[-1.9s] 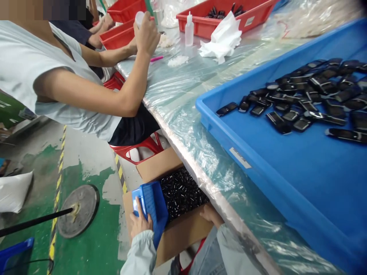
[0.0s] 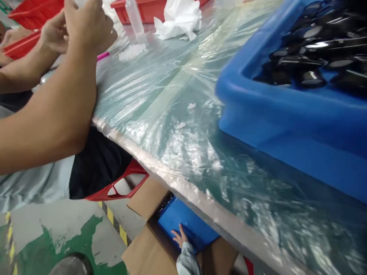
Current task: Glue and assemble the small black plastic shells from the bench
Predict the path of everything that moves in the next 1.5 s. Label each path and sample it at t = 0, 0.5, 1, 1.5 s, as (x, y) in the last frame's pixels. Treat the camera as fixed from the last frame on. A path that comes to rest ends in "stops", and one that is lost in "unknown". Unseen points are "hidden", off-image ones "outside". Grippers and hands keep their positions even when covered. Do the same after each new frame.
small blue plastic bin: hidden (199, 211) (201, 205) (203, 200)

